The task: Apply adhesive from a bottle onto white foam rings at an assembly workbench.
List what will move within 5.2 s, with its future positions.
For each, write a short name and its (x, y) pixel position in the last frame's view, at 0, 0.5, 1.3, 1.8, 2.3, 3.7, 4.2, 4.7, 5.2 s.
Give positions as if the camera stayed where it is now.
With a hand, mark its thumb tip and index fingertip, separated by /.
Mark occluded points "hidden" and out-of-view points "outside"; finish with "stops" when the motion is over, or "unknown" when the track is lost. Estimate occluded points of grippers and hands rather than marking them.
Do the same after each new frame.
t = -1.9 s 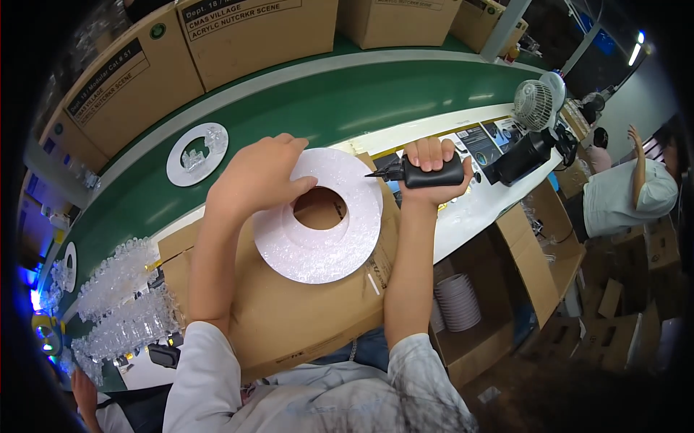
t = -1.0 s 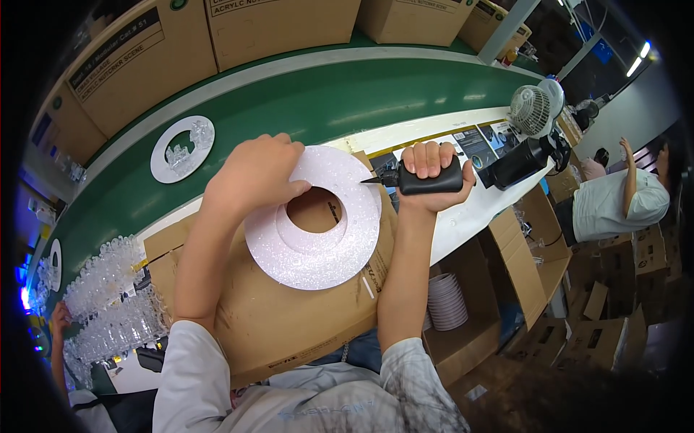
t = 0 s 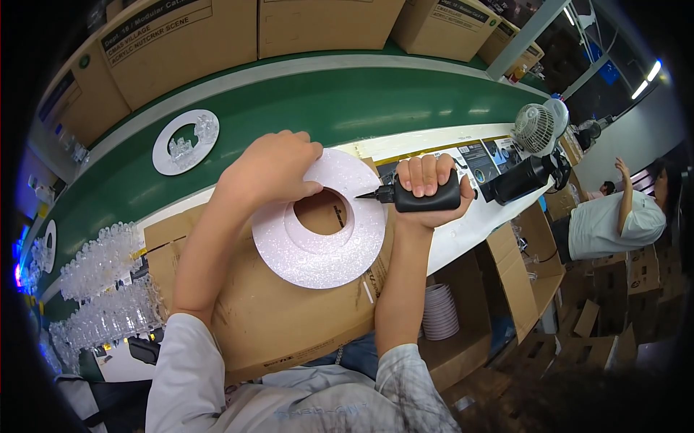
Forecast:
black glue bottle: (421, 193) (423, 190) (423, 194) (425, 195) (424, 197) (436, 193) stops
white foam ring: (319, 220) (318, 219) (315, 207) (316, 208) (316, 208) (312, 205) stops
left hand: (309, 187)/(306, 160) (310, 187)/(309, 159) (309, 174)/(298, 147) (309, 172)/(298, 151) (308, 172)/(297, 151) (301, 172)/(290, 150) (298, 169)/(285, 147) (299, 164)/(279, 150) (301, 170)/(281, 153)
right hand: (471, 176)/(446, 184) (471, 175)/(448, 181) (473, 175)/(447, 183) (472, 174)/(450, 184) (471, 172)/(447, 186) (481, 181)/(459, 183) (483, 181)/(464, 184) (480, 181)/(458, 185) (481, 180)/(458, 186)

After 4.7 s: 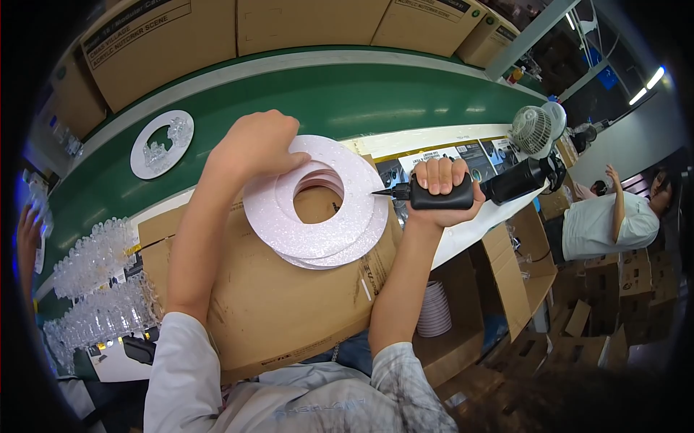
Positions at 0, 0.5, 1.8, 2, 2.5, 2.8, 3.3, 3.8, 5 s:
black glue bottle: (435, 193) (436, 195) (422, 196) (427, 195) (432, 195) (431, 195) (433, 195) (415, 201) (422, 199)
white foam ring: (308, 197) (309, 199) (314, 191) (314, 187) (310, 180) (308, 180) (309, 179) (311, 178) (304, 173)
left hand: (299, 159)/(279, 144) (301, 165)/(281, 147) (298, 159)/(275, 149) (296, 155)/(273, 146) (289, 151)/(267, 142) (288, 150)/(266, 142) (289, 150)/(267, 142) (291, 149)/(269, 142) (286, 147)/(262, 139)
right hand: (481, 182)/(460, 185) (482, 181)/(460, 186) (470, 175)/(447, 185) (473, 174)/(450, 183) (478, 178)/(455, 185) (476, 177)/(454, 184) (478, 180)/(456, 185) (469, 182)/(443, 191) (472, 177)/(447, 187)

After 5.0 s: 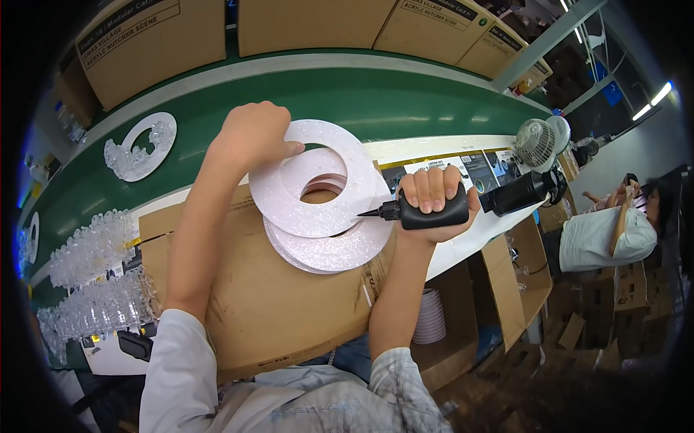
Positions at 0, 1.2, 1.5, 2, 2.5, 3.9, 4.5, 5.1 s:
black glue bottle: (427, 208) (434, 206) (440, 202) (440, 201) (436, 202) (448, 207) stops
white foam ring: (312, 176) (300, 164) (247, 112) (233, 126) stops
left hand: (294, 149)/(270, 139) (280, 141)/(262, 131) (228, 114)/(213, 109) (312, 150)/(287, 139) (321, 181)/(292, 160) (311, 179)/(294, 155) (307, 174)/(292, 155) (304, 169)/(290, 151)
right hand: (477, 188)/(452, 198) (475, 188)/(461, 198) (479, 189)/(467, 196) (481, 184)/(462, 189) (480, 183)/(458, 190) (489, 188)/(470, 195) stops

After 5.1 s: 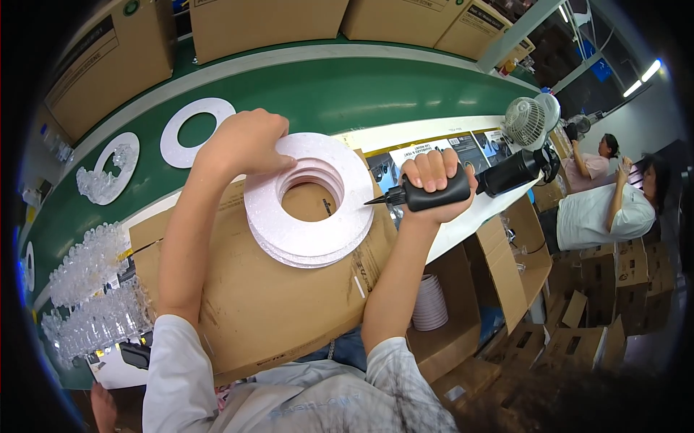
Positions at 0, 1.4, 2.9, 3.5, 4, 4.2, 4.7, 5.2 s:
black glue bottle: (430, 191) (412, 192) (410, 189) (429, 190) (424, 189) stops
white foam ring: (309, 195) (295, 183) (303, 201) stops
left hand: (284, 164)/(269, 147) (271, 155)/(259, 135) (302, 161)/(302, 133) (282, 166)/(282, 140) (287, 162)/(284, 142) (285, 163)/(284, 141) (287, 169)/(291, 141) (292, 165)/(297, 129)
right hand: (472, 167)/(452, 176) (461, 160)/(437, 176) (463, 168)/(435, 178) (483, 172)/(453, 180) (474, 174)/(447, 178) stops

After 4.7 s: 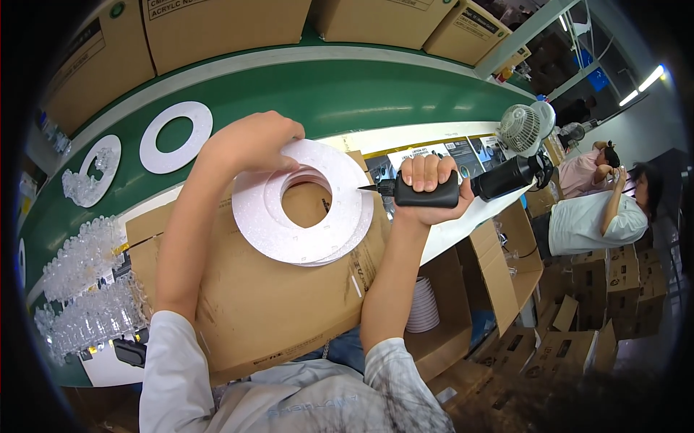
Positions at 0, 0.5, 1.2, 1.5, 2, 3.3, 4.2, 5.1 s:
black glue bottle: (421, 189) (421, 190) (411, 191) (410, 191) (418, 171) (401, 163) (278, 105) (279, 84)
left hand: (289, 168)/(293, 141) (293, 165)/(299, 129) (302, 161)/(300, 141) (304, 162)/(300, 141) (297, 172)/(284, 149) (362, 205)/(389, 147) (289, 85)/(297, 72) (255, 71)/(296, 38)
right hand: (472, 180)/(444, 182) (471, 180)/(443, 182) (463, 179)/(435, 184) (461, 180)/(434, 184) (466, 172)/(442, 160) (384, 190)/(413, 134) (387, 157)/(381, 152) (392, 155)/(386, 149)

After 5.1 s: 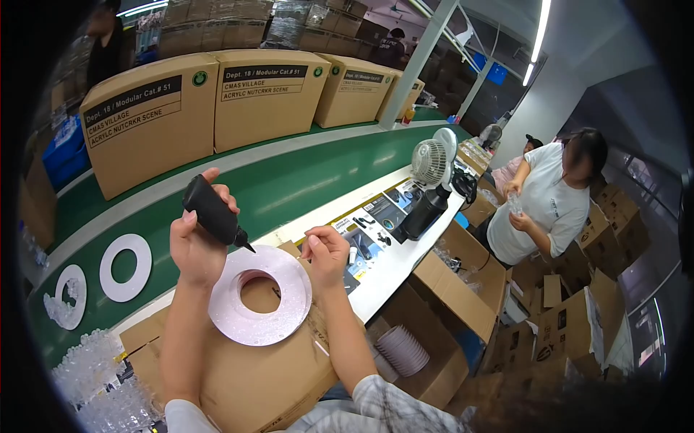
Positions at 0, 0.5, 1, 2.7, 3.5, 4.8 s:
black glue bottle: (215, 213) (221, 232) (219, 235) (286, 229) (286, 230) (291, 239)
left hand: (198, 209)/(216, 175) (213, 228)/(214, 197) (204, 237)/(210, 192) (284, 239)/(282, 210) (282, 238)/(278, 215) (292, 250)/(290, 226)
right hand: (313, 237)/(307, 233) (318, 236)/(312, 233) (316, 234)/(309, 231) (277, 248)/(279, 235) (275, 249)/(277, 236) (289, 257)/(283, 242)

